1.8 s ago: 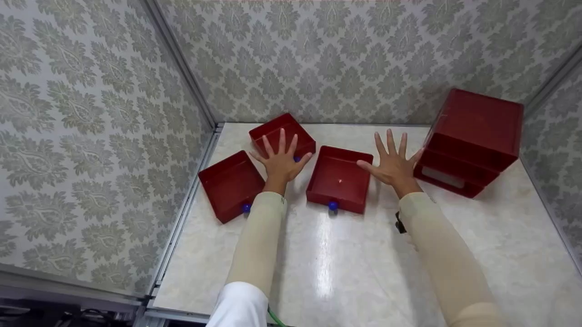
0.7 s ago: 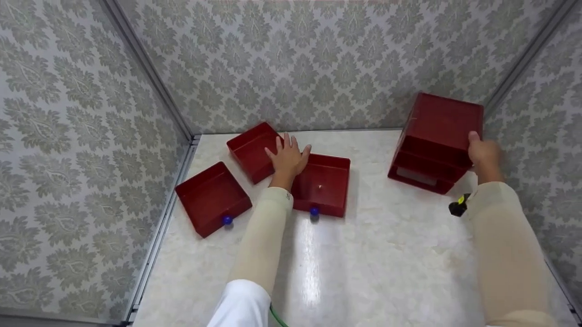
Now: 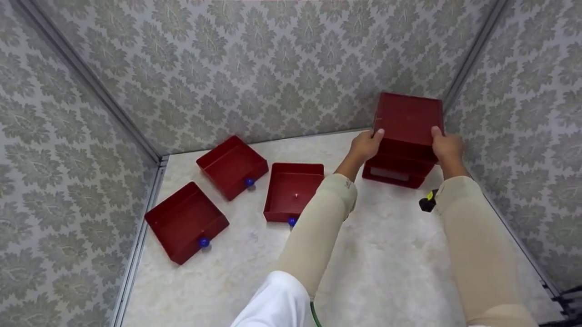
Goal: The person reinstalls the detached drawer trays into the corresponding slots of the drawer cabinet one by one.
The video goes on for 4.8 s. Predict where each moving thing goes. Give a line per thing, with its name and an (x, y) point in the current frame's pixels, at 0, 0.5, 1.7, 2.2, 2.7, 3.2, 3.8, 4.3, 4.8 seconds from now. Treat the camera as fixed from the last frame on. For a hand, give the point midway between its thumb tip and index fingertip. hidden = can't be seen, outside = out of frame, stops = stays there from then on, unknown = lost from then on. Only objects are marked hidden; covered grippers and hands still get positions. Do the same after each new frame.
red drawer tray with blue knob: (294, 193) (294, 193) (294, 193) (294, 197) (297, 198) (317, 204) (385, 225) (407, 219) (403, 206)
left hand: (370, 130) (373, 142) (312, 193) (276, 217) (280, 220) (302, 229) (367, 254) (400, 250) (394, 231)

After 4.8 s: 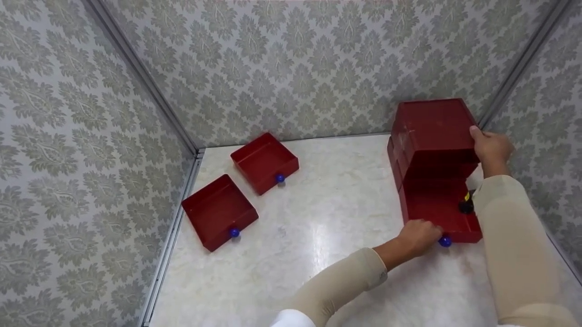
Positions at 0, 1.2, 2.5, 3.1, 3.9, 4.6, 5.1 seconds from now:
red drawer tray with blue knob: (439, 213) (439, 210) (435, 196) (433, 185) stops
left hand: (427, 238) (433, 275) (425, 226) (406, 206) (361, 173) (258, 177) (258, 180)

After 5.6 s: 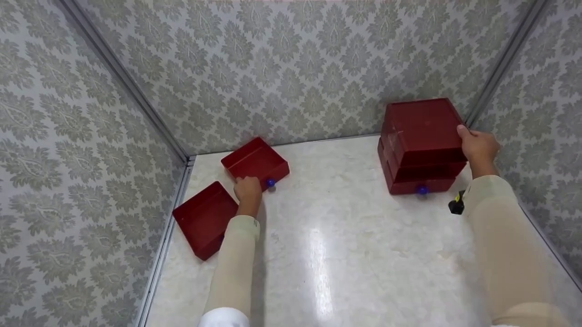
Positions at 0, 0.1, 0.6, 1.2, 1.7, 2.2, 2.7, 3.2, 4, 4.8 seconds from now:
red drawer tray with blue knob: (256, 165) (256, 165) (280, 164) (332, 177) (375, 206) (408, 229) (435, 218) (434, 203) (435, 198) (436, 198)
left hand: (249, 186) (250, 186) (269, 185) (309, 202) (347, 236) (374, 260) (403, 245) (408, 230) (417, 220) (424, 256)

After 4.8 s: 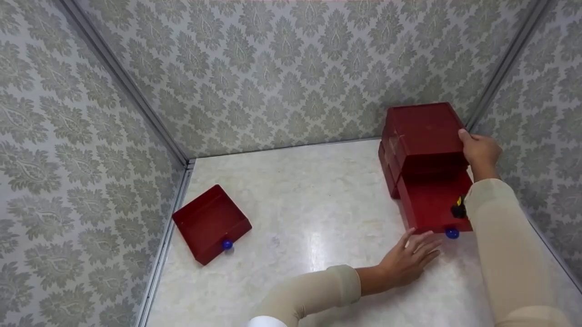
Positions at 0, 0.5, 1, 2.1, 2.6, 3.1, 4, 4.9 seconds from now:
red drawer tray with blue knob: (437, 202) (438, 200) (434, 189) (432, 176) stops
red drawer tray with blue knob: (212, 224) (212, 224) (212, 224) (212, 224) (212, 224) (212, 224) (211, 222) (244, 209)
left hand: (427, 260) (422, 249) (413, 227) (395, 197) (388, 202) (332, 181) (227, 233) (262, 224)

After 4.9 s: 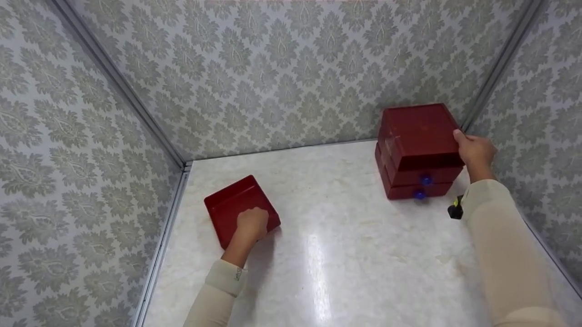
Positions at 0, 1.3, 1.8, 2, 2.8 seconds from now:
red drawer tray with blue knob: (241, 211) (373, 218) (407, 221) (412, 220) (427, 207)
left hand: (259, 226) (384, 249) (420, 263) (426, 264) (439, 247)

